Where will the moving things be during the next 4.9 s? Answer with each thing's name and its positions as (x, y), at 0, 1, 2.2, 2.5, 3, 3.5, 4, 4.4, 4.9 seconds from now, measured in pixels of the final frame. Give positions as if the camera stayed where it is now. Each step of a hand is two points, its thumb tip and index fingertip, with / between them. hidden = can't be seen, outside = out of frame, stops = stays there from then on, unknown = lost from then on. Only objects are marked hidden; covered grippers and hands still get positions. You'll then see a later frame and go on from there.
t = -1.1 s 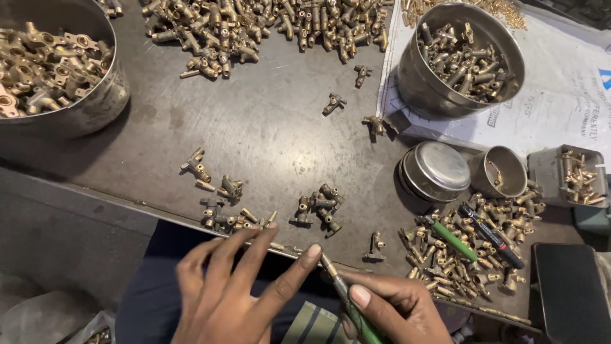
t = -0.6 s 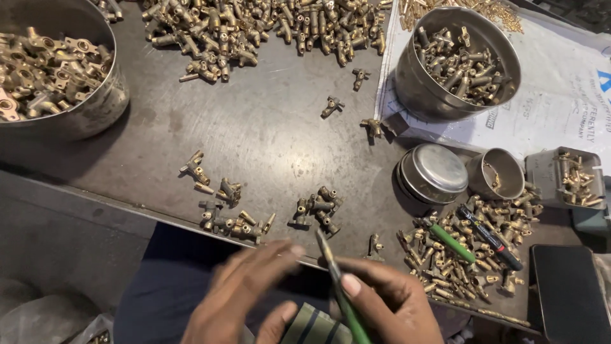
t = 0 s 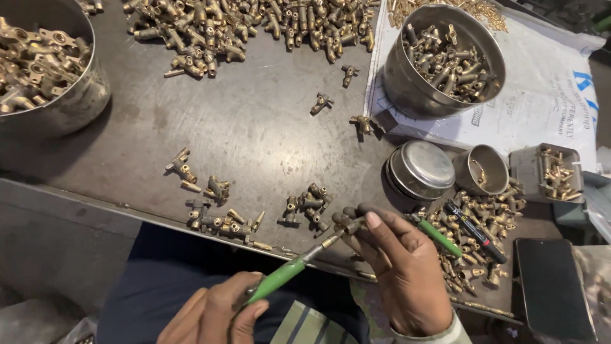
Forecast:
green-handled tool with brass tip: (282, 275) (265, 286) (280, 286) (283, 305) (288, 304) (274, 299) (280, 294) (300, 310) (292, 298)
brass valve body: (349, 226) (335, 247) (337, 250) (338, 259) (393, 214) (376, 236) (365, 244) (352, 268) (337, 263)
left hand: (266, 296)/(247, 273) (253, 293)/(241, 266) (270, 305)/(253, 278) (261, 308)/(259, 283) (263, 309)/(271, 279) (265, 305)/(246, 270) (263, 316)/(246, 290) (273, 315)/(265, 284) (281, 309)/(283, 309)
right hand: (377, 221)/(362, 213) (348, 248)/(339, 237) (355, 243)/(342, 242) (352, 261)/(338, 246) (417, 215)/(405, 204) (393, 232)/(379, 217) (384, 245)/(372, 228) (367, 271)/(360, 252) (349, 264)/(343, 247)

